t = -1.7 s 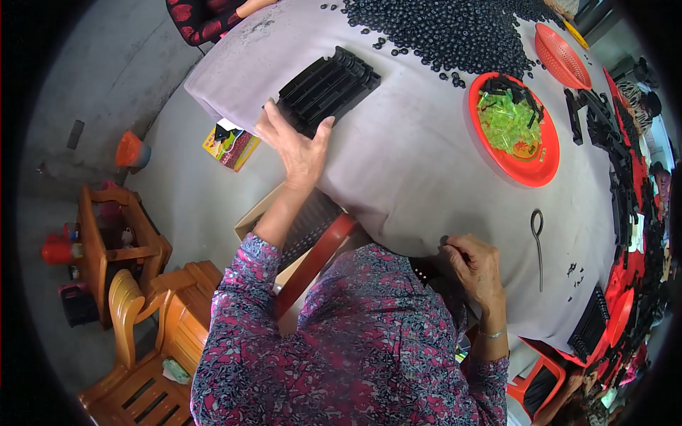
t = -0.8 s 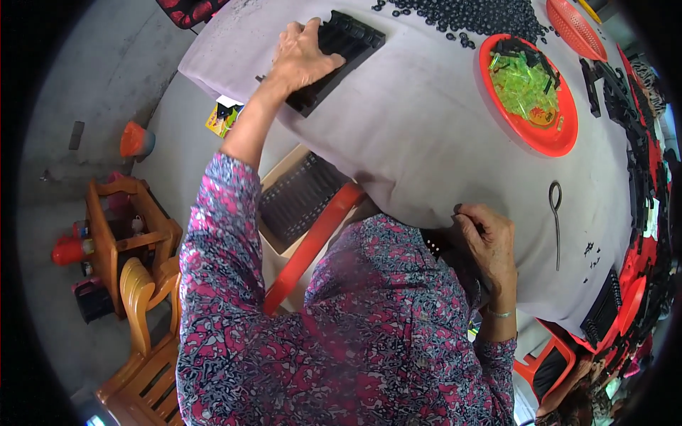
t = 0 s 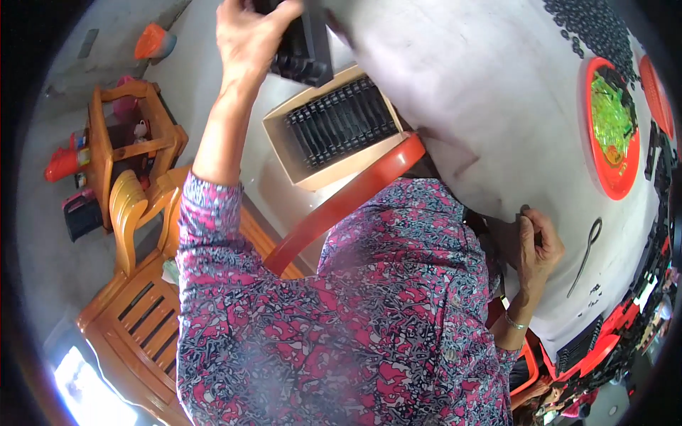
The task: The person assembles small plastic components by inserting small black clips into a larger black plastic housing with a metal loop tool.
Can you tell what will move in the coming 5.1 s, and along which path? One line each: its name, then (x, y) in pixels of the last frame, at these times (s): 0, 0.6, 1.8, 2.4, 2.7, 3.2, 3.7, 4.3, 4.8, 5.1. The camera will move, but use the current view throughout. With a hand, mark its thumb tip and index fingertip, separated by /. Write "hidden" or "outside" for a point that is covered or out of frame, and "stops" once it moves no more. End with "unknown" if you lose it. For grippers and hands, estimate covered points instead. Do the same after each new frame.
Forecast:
stack of black plastic housings: (296, 37) (326, 95) (361, 115) (350, 116) (350, 116) hidden hidden hidden hidden hidden
left hand: (295, 3)/outside (343, 103)/(304, 97) (377, 104)/(343, 105) (357, 104)/(350, 100) (484, 172)/(496, 136) (560, 314)/(586, 312) (552, 297)/(560, 294) (569, 196)/(571, 191) (539, 195)/(550, 193) (523, 192)/(542, 194)
right hand: (523, 218)/(526, 215) (527, 221)/(528, 218) (527, 226)/(531, 222) (548, 234)/(542, 227) (578, 308)/(572, 252) (503, 398)/(593, 316) (585, 372)/(611, 296) (624, 230)/(636, 242) (642, 257)/(663, 251) (641, 254)/(654, 240)

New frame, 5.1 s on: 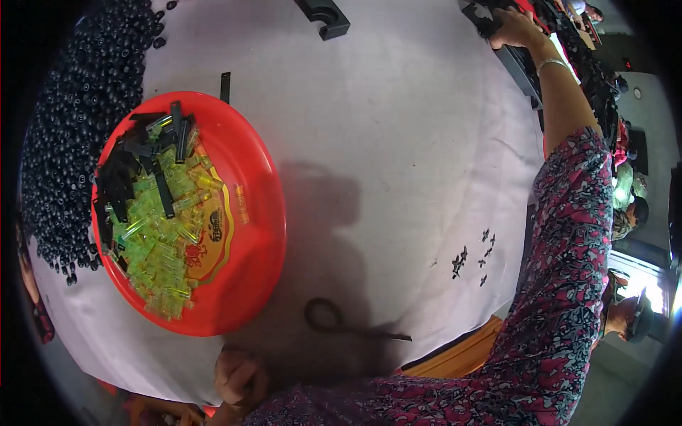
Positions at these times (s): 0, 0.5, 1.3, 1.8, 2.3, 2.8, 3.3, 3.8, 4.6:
bunch of black plastic housings: (511, 51) (479, 85) (388, 251) stops
long black plastic housing: hidden hidden (445, 306) (255, 360) (267, 364) (268, 358) (271, 362) (270, 368) (280, 383)
small green translucent vial: hidden hidden hidden hidden hidden hidden hidden (221, 172) (291, 381)
left hand: (256, 362)/(255, 362) (264, 346)/(261, 345) (270, 334)/(258, 322) (256, 385)/(212, 369) (230, 368)/(217, 365) (243, 364)/(230, 357) (250, 363)/(234, 356) (253, 366)/(237, 360) (266, 386)/(254, 378)
right hand: (502, 50)/(493, 13) (456, 75)/(453, 55) (416, 231)/(430, 189) (317, 320)/(296, 310) (324, 356)/(314, 349) (322, 354)/(312, 352) (294, 305)/(291, 291) (222, 171)/(226, 156) (305, 387)/(300, 385)

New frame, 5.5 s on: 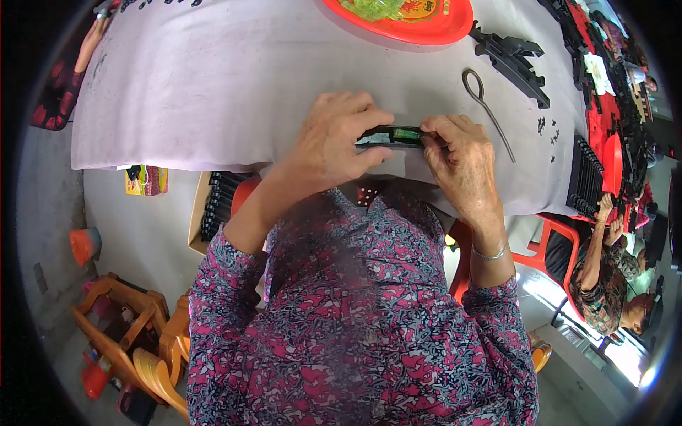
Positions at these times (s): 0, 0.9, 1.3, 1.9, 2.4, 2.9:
long black plastic housing: (386, 136) (398, 134) stops
left hand: (383, 150)/(387, 119) (402, 135)/(398, 124) (394, 132)/(391, 123) (394, 129)/(399, 109) (377, 154)/(382, 123) (378, 151)/(382, 123)
right hand: (431, 142)/(426, 130) (420, 135)/(421, 125) (438, 137)/(442, 121) (424, 150)/(427, 121) (464, 89)/(485, 77) (468, 90)/(473, 80)

